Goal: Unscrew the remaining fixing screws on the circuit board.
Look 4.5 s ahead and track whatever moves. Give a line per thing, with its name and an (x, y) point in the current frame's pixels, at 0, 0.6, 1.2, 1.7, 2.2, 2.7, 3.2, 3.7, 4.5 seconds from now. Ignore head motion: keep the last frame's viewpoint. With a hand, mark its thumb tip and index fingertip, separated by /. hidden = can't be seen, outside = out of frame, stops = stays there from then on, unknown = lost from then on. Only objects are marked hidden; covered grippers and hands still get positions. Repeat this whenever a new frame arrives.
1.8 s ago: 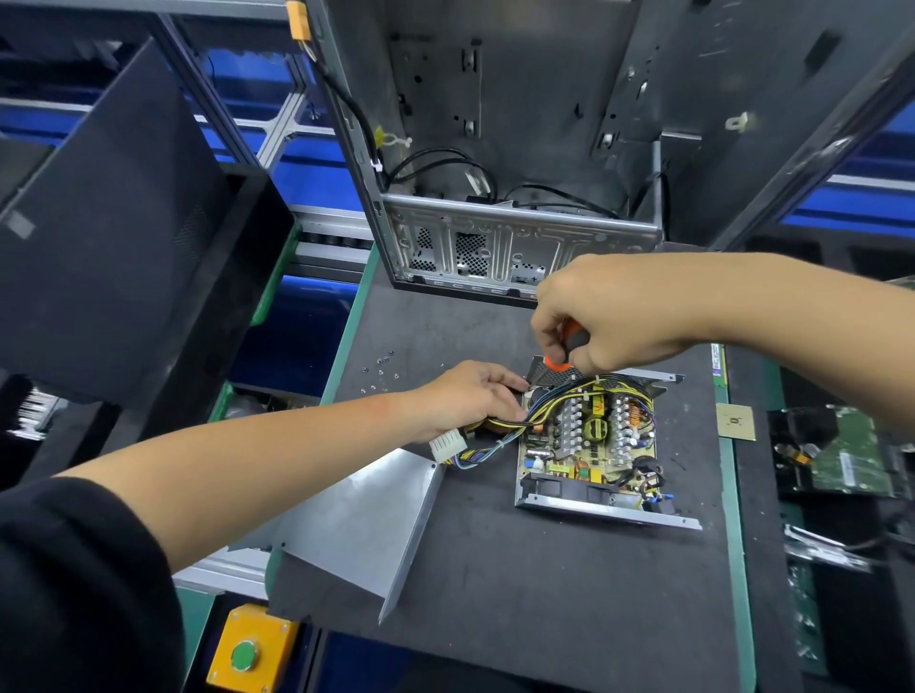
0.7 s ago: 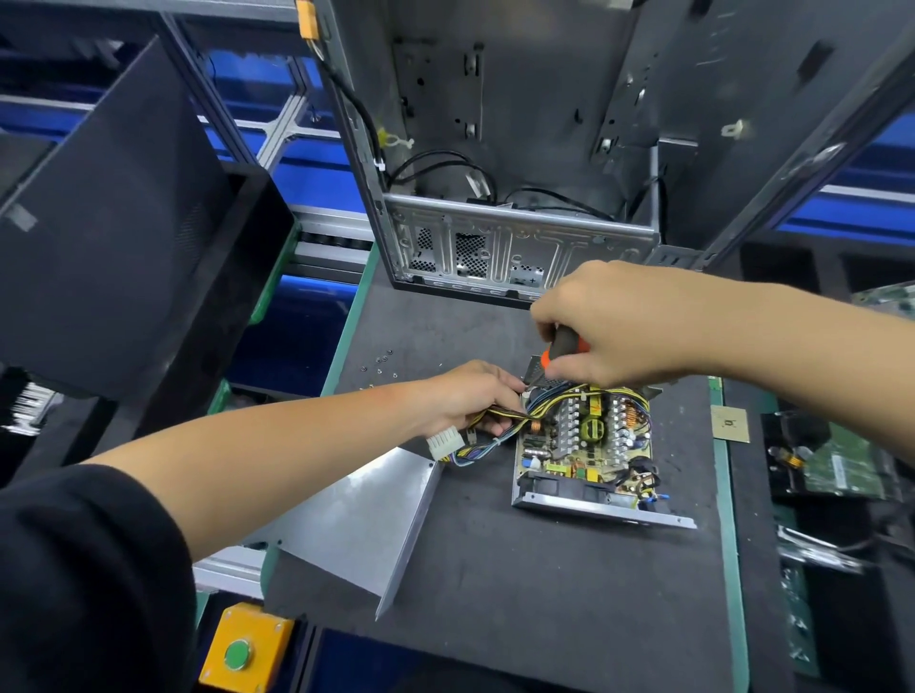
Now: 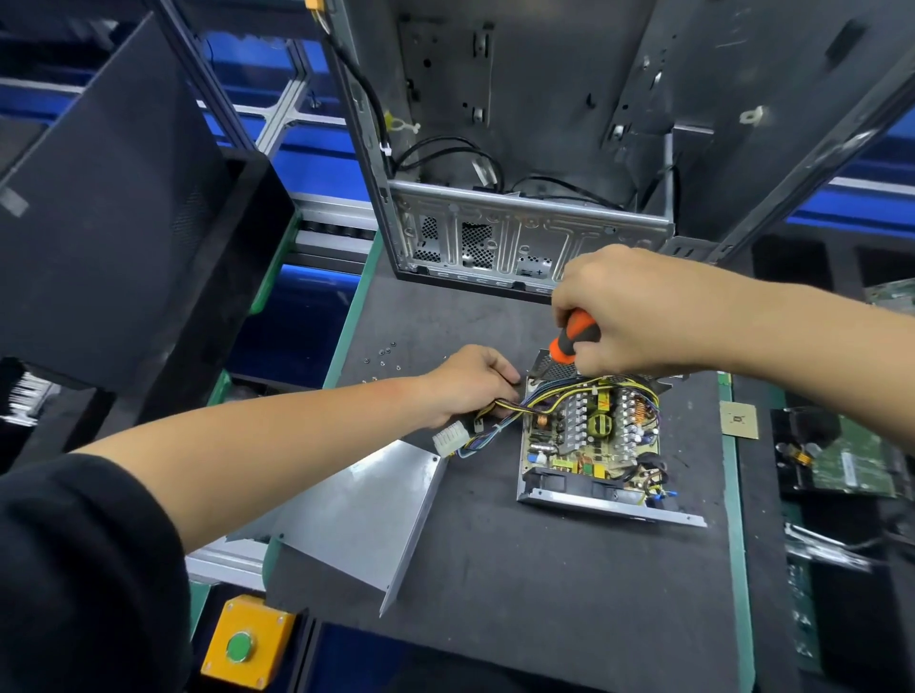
right hand: (575, 353)/(578, 340) (565, 360)/(564, 361) (547, 349)/(542, 331) (542, 303)/(588, 310) (551, 359)/(558, 333) (567, 352)/(540, 350) (560, 341)/(539, 333) (524, 316)/(569, 324) (546, 348)/(551, 336)

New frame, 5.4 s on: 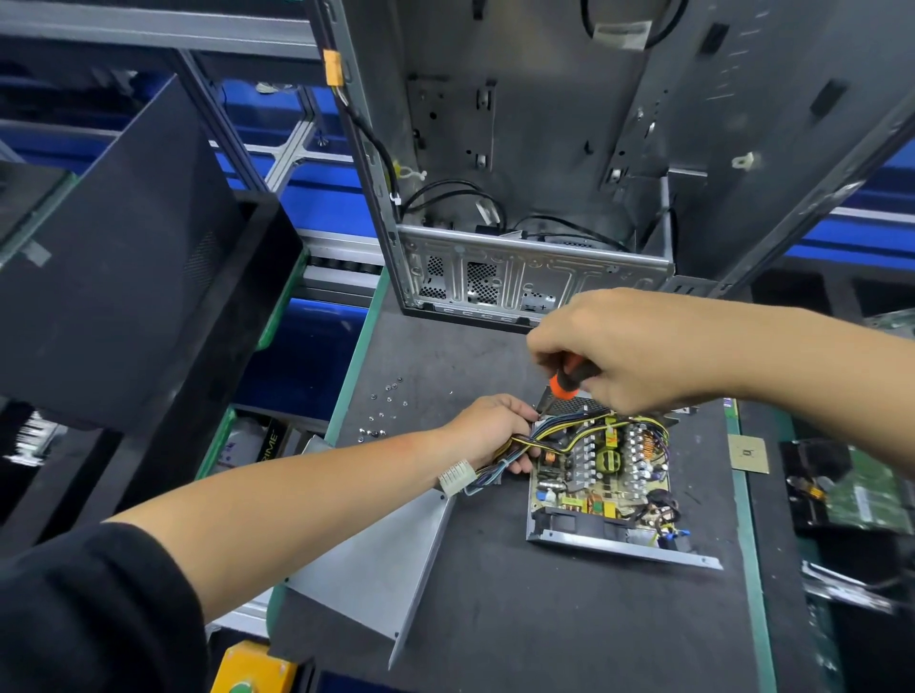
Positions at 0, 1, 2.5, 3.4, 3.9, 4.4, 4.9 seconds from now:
orange and black screwdriver: (566, 380) (567, 387) (579, 388) (612, 394) (592, 385) (583, 383) (582, 380)
left hand: (520, 434)/(531, 421) (522, 435)/(533, 422) (522, 420)/(543, 416) (521, 424)/(553, 425) (519, 430)/(542, 425) stops
right hand: (575, 394)/(556, 378) (547, 371)/(558, 359) (572, 374)/(586, 367) (611, 383)/(622, 377) (589, 383)/(614, 370) (583, 380)/(605, 370) (581, 372)/(603, 362)

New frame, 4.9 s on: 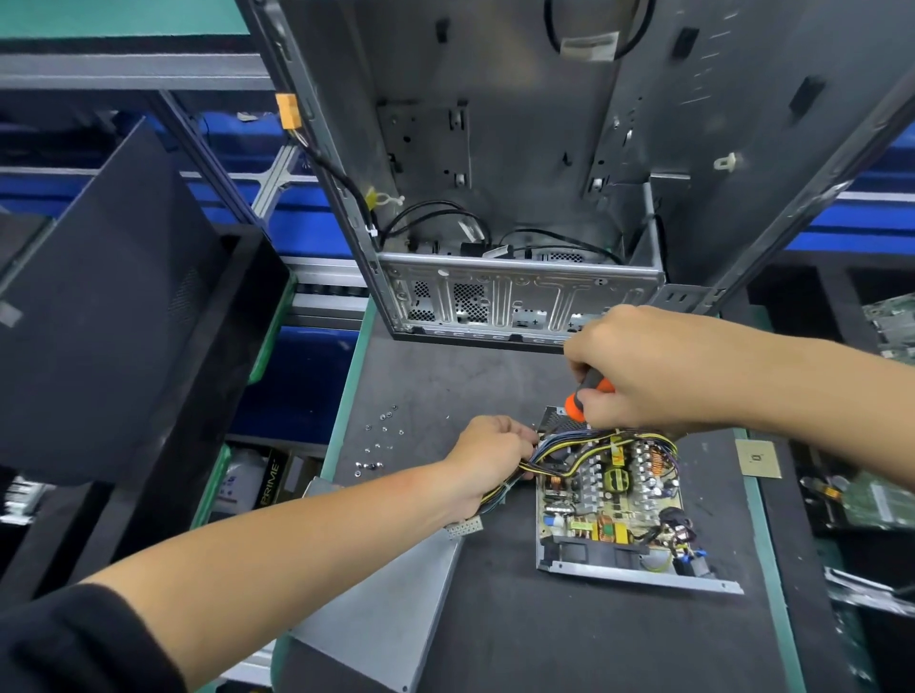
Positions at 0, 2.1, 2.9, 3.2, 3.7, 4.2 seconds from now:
orange and black screwdriver: (579, 403) (555, 414) (561, 410) (561, 409) (563, 415) (571, 406)
right hand: (577, 395)/(599, 382) (539, 430)/(559, 406) (528, 383)/(562, 375) (574, 405)/(552, 402) (544, 397)/(567, 380) (538, 373)/(575, 366)

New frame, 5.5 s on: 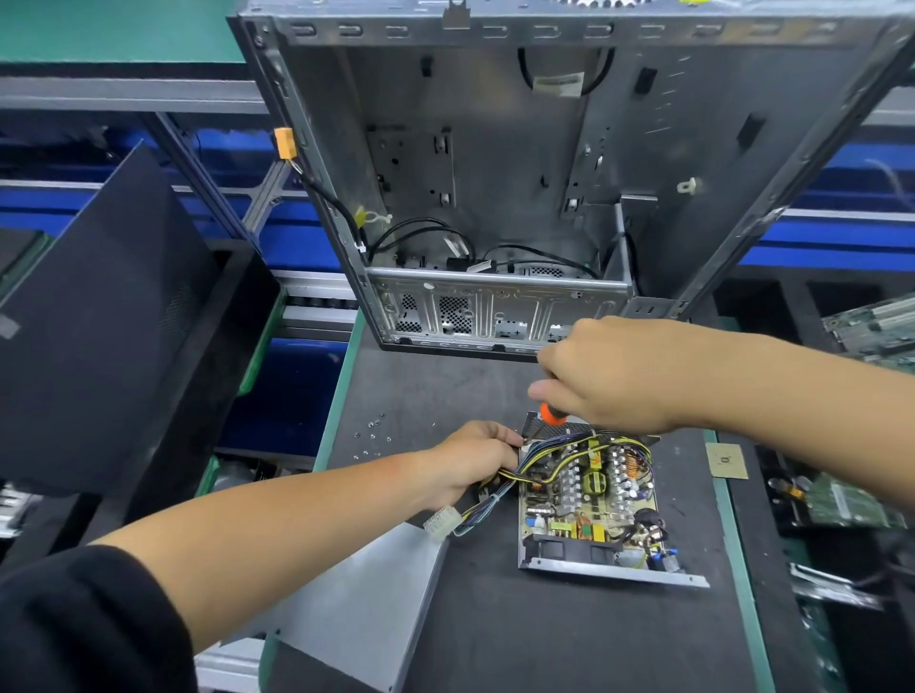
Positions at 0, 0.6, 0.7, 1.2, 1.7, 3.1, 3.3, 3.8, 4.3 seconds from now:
orange and black screwdriver: (552, 414) (556, 408) (558, 412) (576, 417) (558, 417) (576, 417) stops
right hand: (527, 387)/(570, 384) (552, 409)/(537, 399) (534, 377)/(573, 386) (595, 407)/(594, 414) (568, 403)/(584, 397) (584, 399)/(598, 400) (586, 397)/(604, 399) (589, 394)/(597, 393) (586, 397)/(598, 401)

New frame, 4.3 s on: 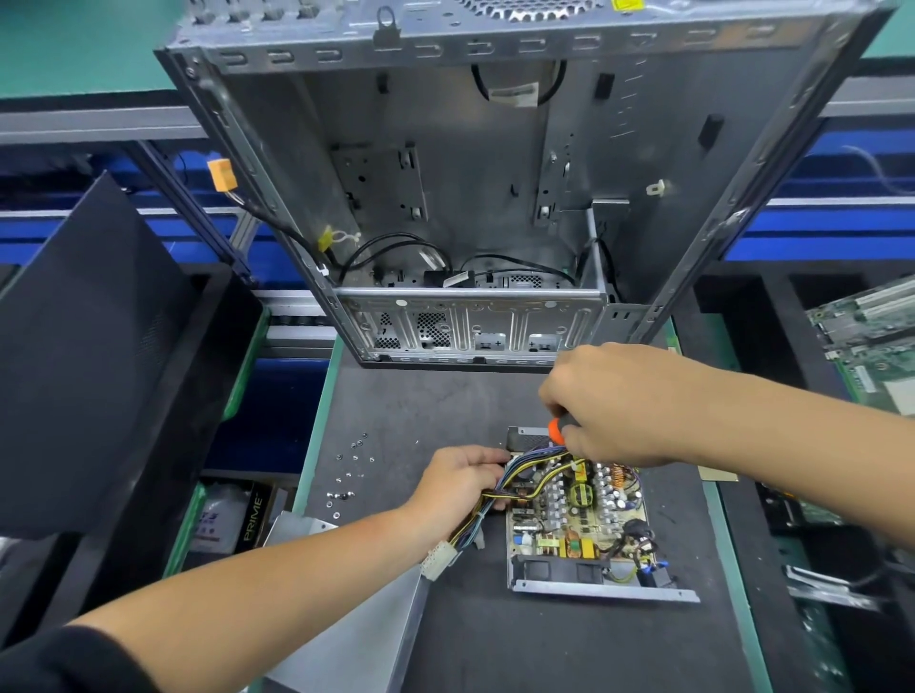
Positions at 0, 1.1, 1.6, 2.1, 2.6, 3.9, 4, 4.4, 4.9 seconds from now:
orange and black screwdriver: (558, 430) (556, 429) (575, 436) (574, 434) (569, 430) (601, 441) stops
left hand: (493, 485)/(517, 465) (504, 460)/(512, 460) (497, 459)/(516, 462) (504, 455)/(518, 459) (504, 462)/(518, 459) (517, 448)/(524, 450) (518, 449)/(529, 444) (513, 454)/(537, 435) (488, 448)/(512, 446)
right hand: (562, 411)/(574, 414) (567, 416)/(576, 419) (584, 425)/(604, 423) (572, 433)/(602, 421) (578, 421)/(606, 415) (619, 449)/(634, 449) (624, 450)/(635, 453) (624, 451)/(641, 452) (616, 450)/(632, 452)

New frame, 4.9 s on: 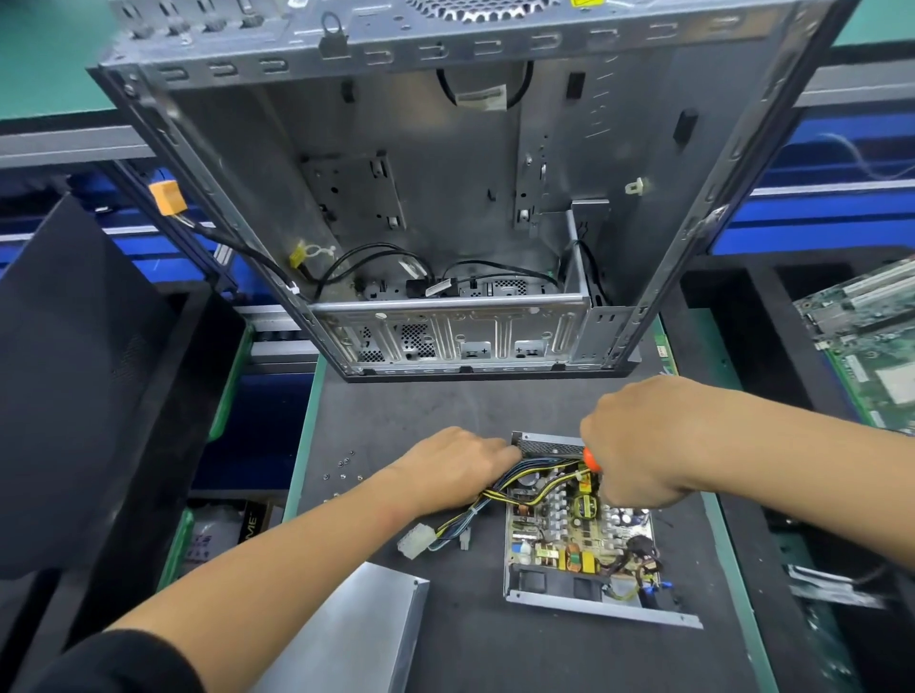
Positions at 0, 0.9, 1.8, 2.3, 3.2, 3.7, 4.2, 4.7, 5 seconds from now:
orange and black screwdriver: (590, 459) (564, 436) (559, 442) (564, 446) (551, 439) (544, 443) stops
left hand: (479, 460)/(503, 456) (508, 457)/(504, 463) (506, 443)/(514, 442) (508, 445)/(516, 443) (493, 475)/(507, 469) stops
right hand: (606, 460)/(623, 461) (589, 412)/(591, 416) (579, 420)/(578, 423) (584, 422)/(590, 432) (585, 415)/(580, 420) (559, 423)/(556, 420) (549, 416)/(544, 419) (559, 416)/(558, 418) (557, 417)/(552, 415)

